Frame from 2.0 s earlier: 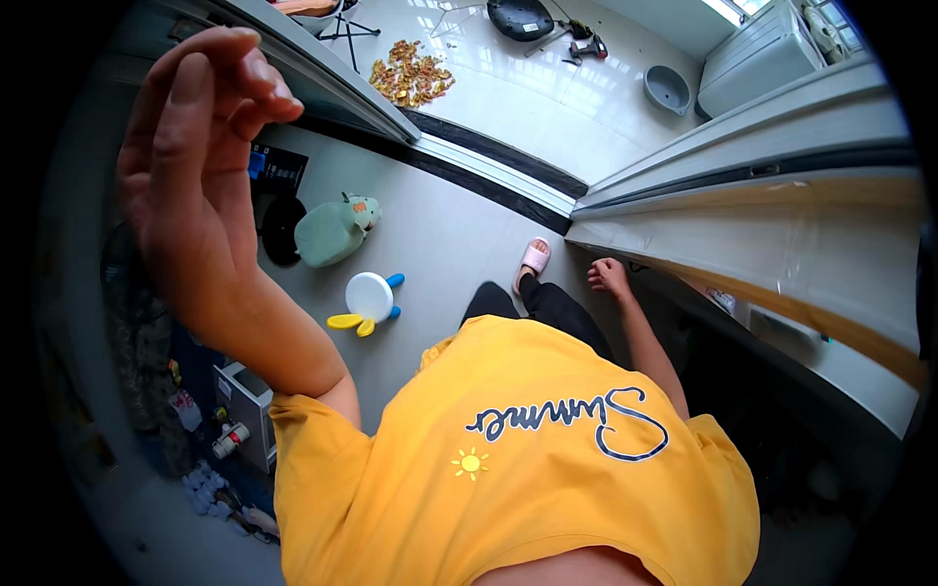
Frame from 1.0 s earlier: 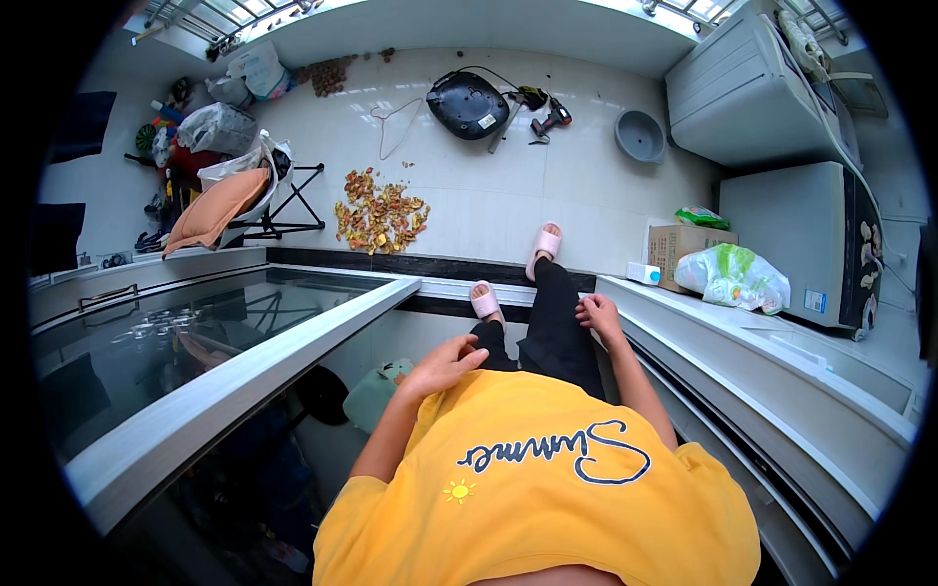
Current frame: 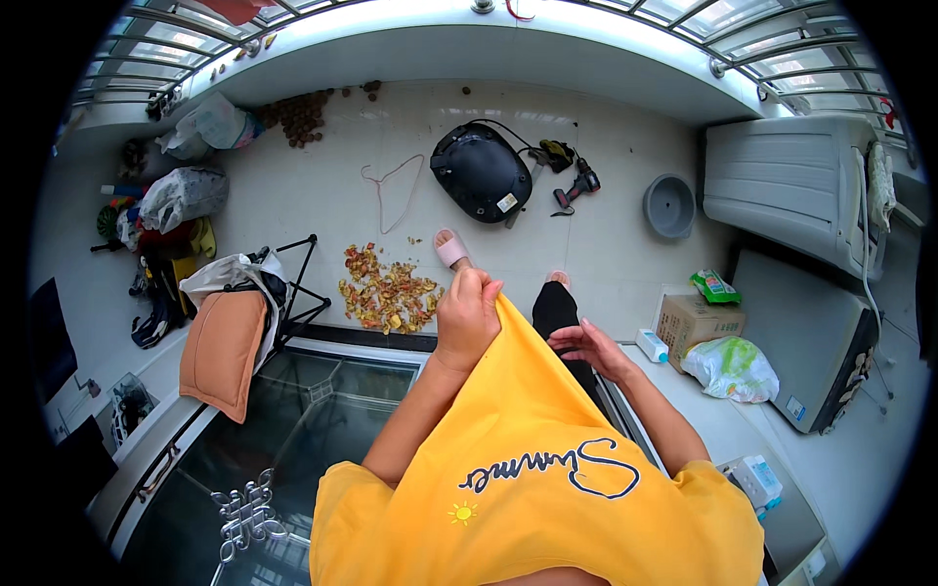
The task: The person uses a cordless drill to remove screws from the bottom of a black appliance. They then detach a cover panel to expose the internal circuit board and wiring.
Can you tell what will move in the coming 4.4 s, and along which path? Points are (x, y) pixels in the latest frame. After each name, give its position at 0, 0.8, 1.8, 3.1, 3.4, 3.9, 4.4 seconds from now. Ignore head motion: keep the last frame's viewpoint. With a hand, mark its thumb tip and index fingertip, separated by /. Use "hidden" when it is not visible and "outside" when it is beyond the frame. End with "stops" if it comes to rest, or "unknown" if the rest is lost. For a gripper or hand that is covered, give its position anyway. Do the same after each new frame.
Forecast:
gray and red cordless drill: (580, 185) (580, 185) (580, 185) (586, 188) (587, 186) (577, 187) (552, 178)
left hand: (492, 283)/(481, 287) (443, 186)/(442, 188) (463, 220)/(467, 219) (441, 209)/(444, 210) (441, 199)/(445, 199) (461, 188)/(465, 189) (464, 189)/(468, 190)
right hand: (582, 322)/(561, 337) (578, 212)/(576, 217) (540, 187)/(533, 187) (582, 185)/(585, 189) (588, 185)/(587, 189) (570, 198)/(575, 192) (551, 193)/(552, 181)

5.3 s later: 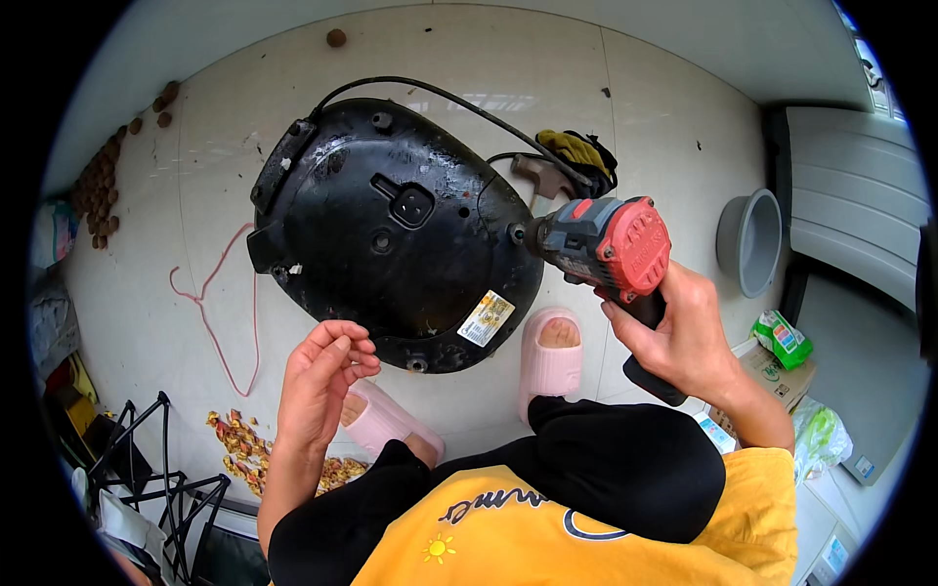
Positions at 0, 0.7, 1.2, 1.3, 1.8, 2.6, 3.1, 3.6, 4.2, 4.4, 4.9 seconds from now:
gray and red cordless drill: (616, 261) (600, 255) (638, 226) (640, 220) (646, 217) (642, 244) (605, 241) (601, 228) (623, 211) (625, 229) (592, 164)
left hand: (346, 337)/(359, 332) (351, 312)/(363, 308) (415, 244)/(422, 242) (423, 241)/(430, 238) (411, 258)/(420, 256) (412, 271)/(423, 270) (415, 271)/(426, 270) (463, 225)/(476, 194) (563, 269)/(601, 155) (583, 278)/(606, 159) (602, 239)/(558, 134)
right hand: (619, 309)/(621, 275) (609, 289)/(613, 243) (642, 236)/(627, 207) (643, 239)/(629, 207) (649, 281)/(641, 226) (663, 299)/(659, 262) (632, 304)/(623, 250) (605, 277)/(614, 253) (640, 228)/(613, 188) (652, 185)/(615, 164) (573, 204)/(596, 192)

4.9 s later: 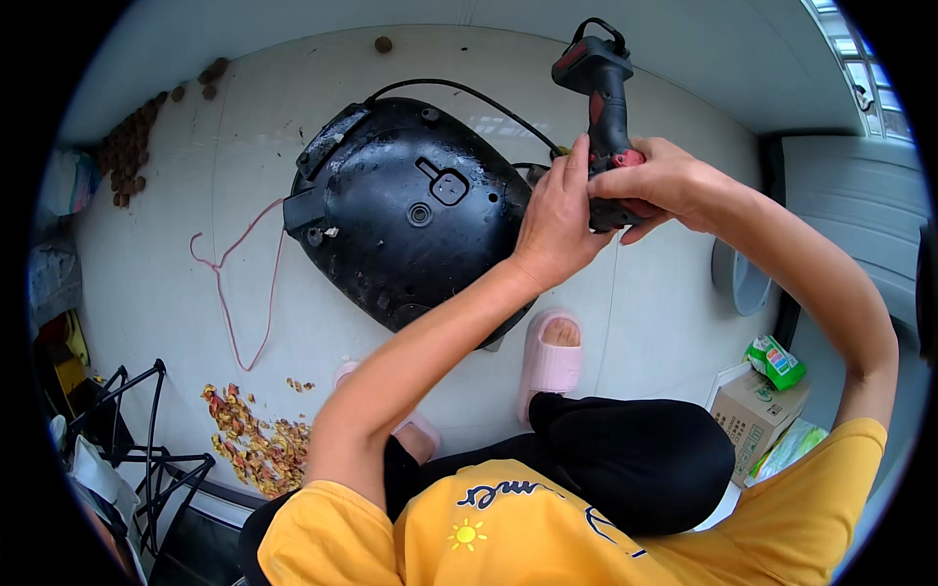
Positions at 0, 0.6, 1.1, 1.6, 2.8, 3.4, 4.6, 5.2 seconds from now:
gray and red cordless drill: (608, 146) (598, 244) (610, 226) (600, 215) (558, 233) (685, 254) (641, 252) (640, 256)
curved black cover panel with label: (507, 322) (507, 322) (507, 322) (507, 322) (507, 322) (507, 322) (517, 266) (322, 238)
left hand: (610, 231)/(578, 139) (572, 222)/(595, 154) (592, 240)/(610, 189) (581, 261)/(615, 220) (608, 240)/(611, 189) (514, 220)/(519, 191) (514, 284)/(523, 253) (273, 213)/(265, 184)
right hand: (591, 186)/(608, 186) (649, 200)/(580, 209) (613, 234)/(634, 167) (639, 232)/(589, 221) (625, 227)/(591, 190) (687, 261)/(671, 251) (629, 253)/(607, 270) (637, 260)/(623, 276)

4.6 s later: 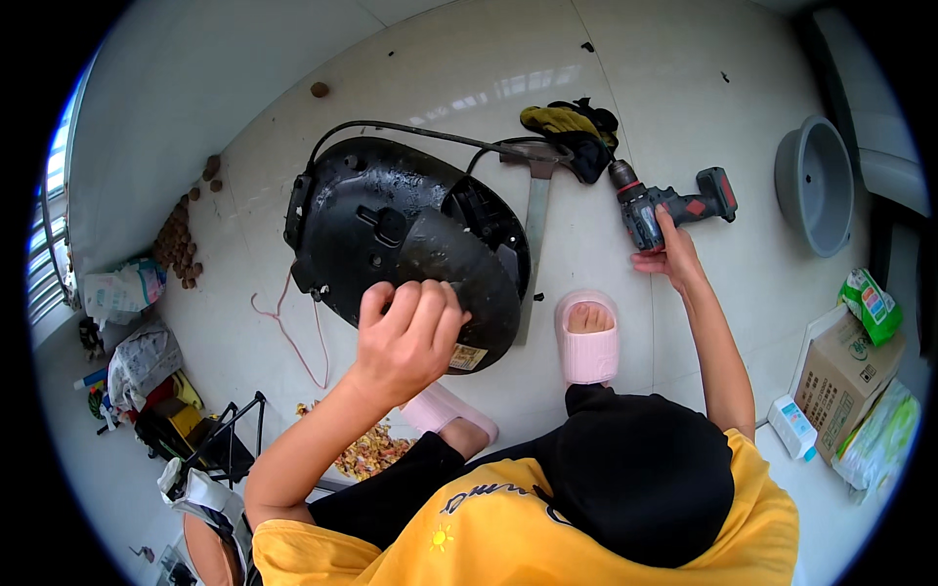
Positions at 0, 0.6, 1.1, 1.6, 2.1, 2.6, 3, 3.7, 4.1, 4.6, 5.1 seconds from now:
curved black cover panel with label: (469, 286) (285, 319) (260, 316) (265, 300) (357, 123) outside (632, 23) (617, 38) stops
left hand: (456, 312)/(446, 286) (237, 326)/(219, 318) (200, 316)/(191, 325) (200, 317)/(201, 327) (219, 137)/(208, 168) (382, 49)/(353, 61) (339, 335)/(354, 333) (404, 344)/(427, 328) (394, 350)/(423, 330) (396, 348)/(415, 329) (408, 346)/(422, 329)
right hand: (659, 207)/(644, 229) (669, 215)/(665, 233) (644, 234)/(650, 230) (545, 231)/(539, 227) (439, 189)/(423, 170) (688, 78)/(677, 67) (686, 91)/(676, 88) (531, 209)/(523, 196) (498, 234)/(497, 209) (493, 243)/(484, 220) (496, 221)/(489, 207)

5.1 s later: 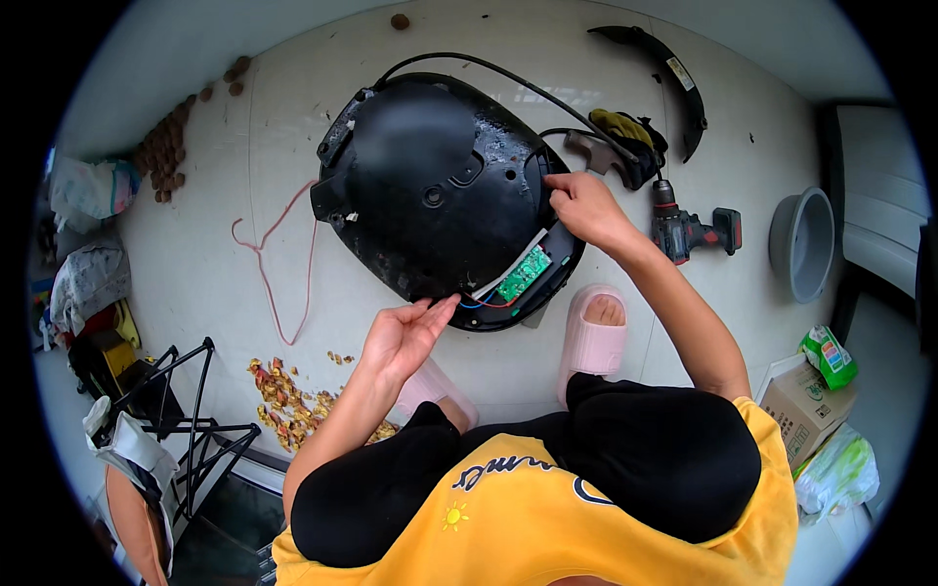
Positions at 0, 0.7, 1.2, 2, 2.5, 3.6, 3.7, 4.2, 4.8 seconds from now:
black electric griddle appliance: (447, 199) (455, 201) (456, 199) (460, 197) (471, 193) (404, 168) (410, 168) (469, 183) (359, 150)
left hand: (424, 305)/(436, 292) (407, 311)/(424, 292) (430, 325)/(439, 317) (557, 269)/(541, 224) (535, 264)/(529, 213) (337, 121)/(348, 91) (359, 138)/(362, 104) (538, 260)/(528, 205) (233, 16)/(246, 15)
right hand: (556, 195)/(544, 183) (533, 175)/(543, 190) (601, 195)/(587, 198) (588, 231)/(572, 231) (577, 239)/(559, 238) (557, 214)/(535, 212) (556, 213)/(534, 213) (603, 225)/(581, 226) (559, 211)/(538, 215)

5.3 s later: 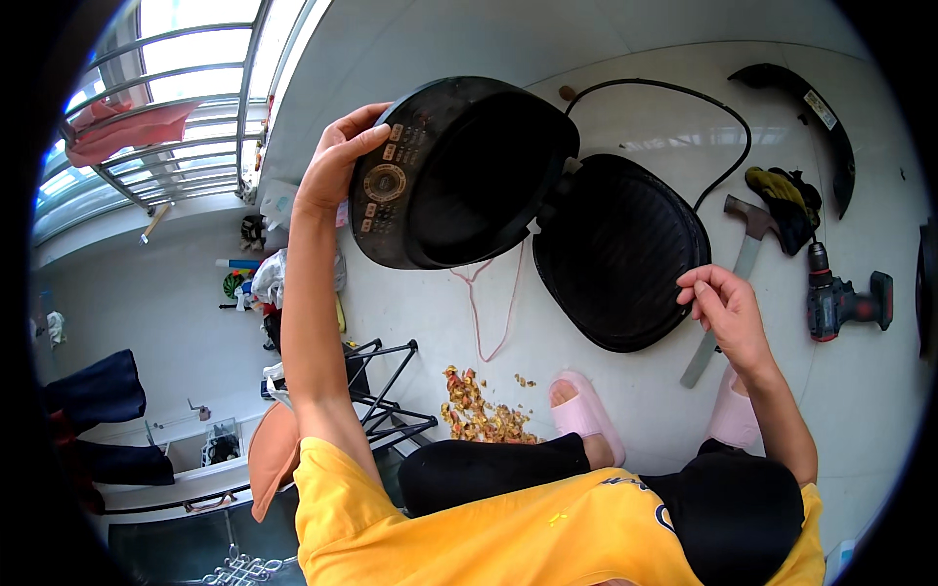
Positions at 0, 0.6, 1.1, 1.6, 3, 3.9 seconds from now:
black electric griddle appliance: (539, 212) (543, 211) (601, 250) (611, 262) (632, 261) (648, 233)
left hand: (387, 129)/(400, 112) (386, 138)/(396, 120) (687, 345)/(695, 309) (689, 310)/(685, 272) (542, 293)/(565, 285) (551, 322)/(566, 287)
right hand: (696, 283)/(681, 285) (697, 279)/(681, 279) (770, 272)/(756, 270) (772, 306)/(761, 301) (791, 250)/(773, 243) (805, 194)/(787, 184)

